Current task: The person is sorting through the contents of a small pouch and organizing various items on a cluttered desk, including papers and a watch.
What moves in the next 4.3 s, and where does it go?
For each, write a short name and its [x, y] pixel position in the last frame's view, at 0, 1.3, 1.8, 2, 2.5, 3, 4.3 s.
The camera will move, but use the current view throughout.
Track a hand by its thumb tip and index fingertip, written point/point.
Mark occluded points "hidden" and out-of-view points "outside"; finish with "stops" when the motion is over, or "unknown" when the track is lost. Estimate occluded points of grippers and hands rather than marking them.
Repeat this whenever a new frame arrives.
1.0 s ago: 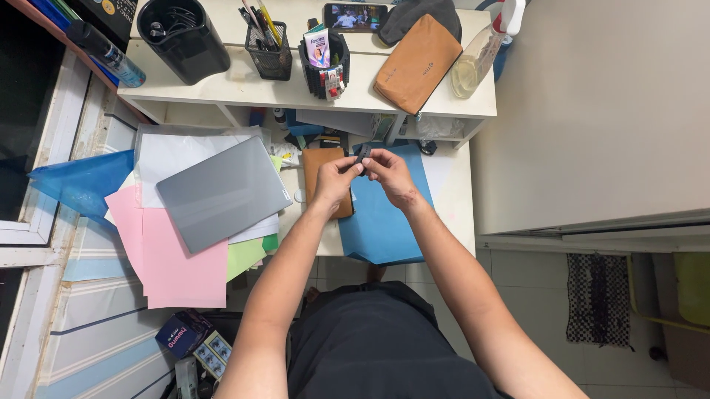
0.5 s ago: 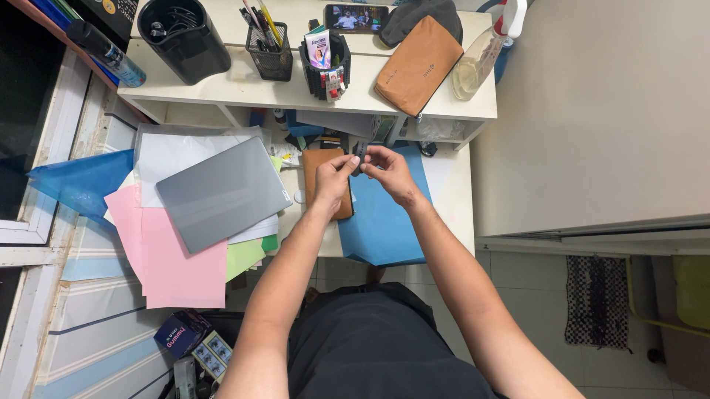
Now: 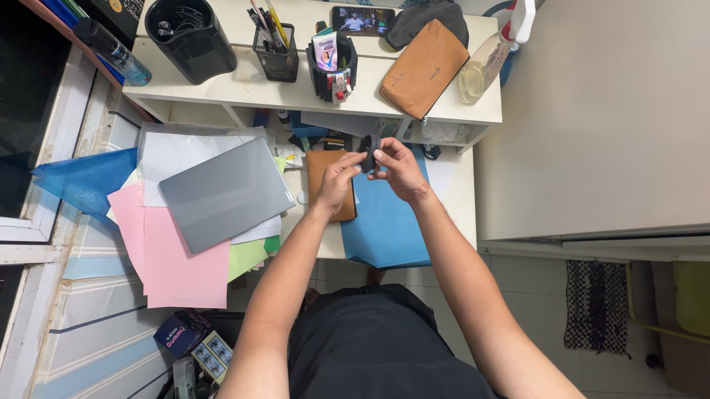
black wristwatch: [369, 153] [359, 156] [357, 155] [359, 155] [362, 157] [367, 158] [352, 169]
left hand: [361, 166]/[368, 153] [357, 155]/[357, 149] [357, 153]/[354, 145] [356, 151]/[355, 144] [362, 153]/[361, 150] [366, 156]/[372, 153] [353, 169]/[350, 162]
right hand: [372, 150]/[373, 148] [360, 160]/[363, 148] [360, 160]/[362, 162] [362, 158]/[365, 159] [364, 161]/[367, 149] [366, 160]/[366, 151] [354, 167]/[354, 162]

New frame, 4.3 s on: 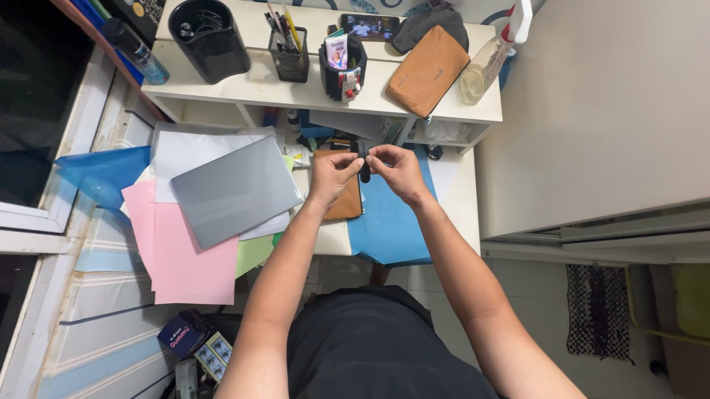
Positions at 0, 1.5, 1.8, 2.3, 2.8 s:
black wristwatch: [364, 161] [362, 153] [365, 145] [391, 146] [425, 156]
left hand: [365, 160]/[362, 154] [367, 149]/[368, 140] [370, 155]/[371, 154] [382, 149]/[381, 131] [420, 154]/[431, 137]
right hand: [366, 158]/[366, 154] [363, 148]/[365, 151] [372, 145]/[367, 146] [407, 149]/[397, 140] [425, 170]/[425, 169]

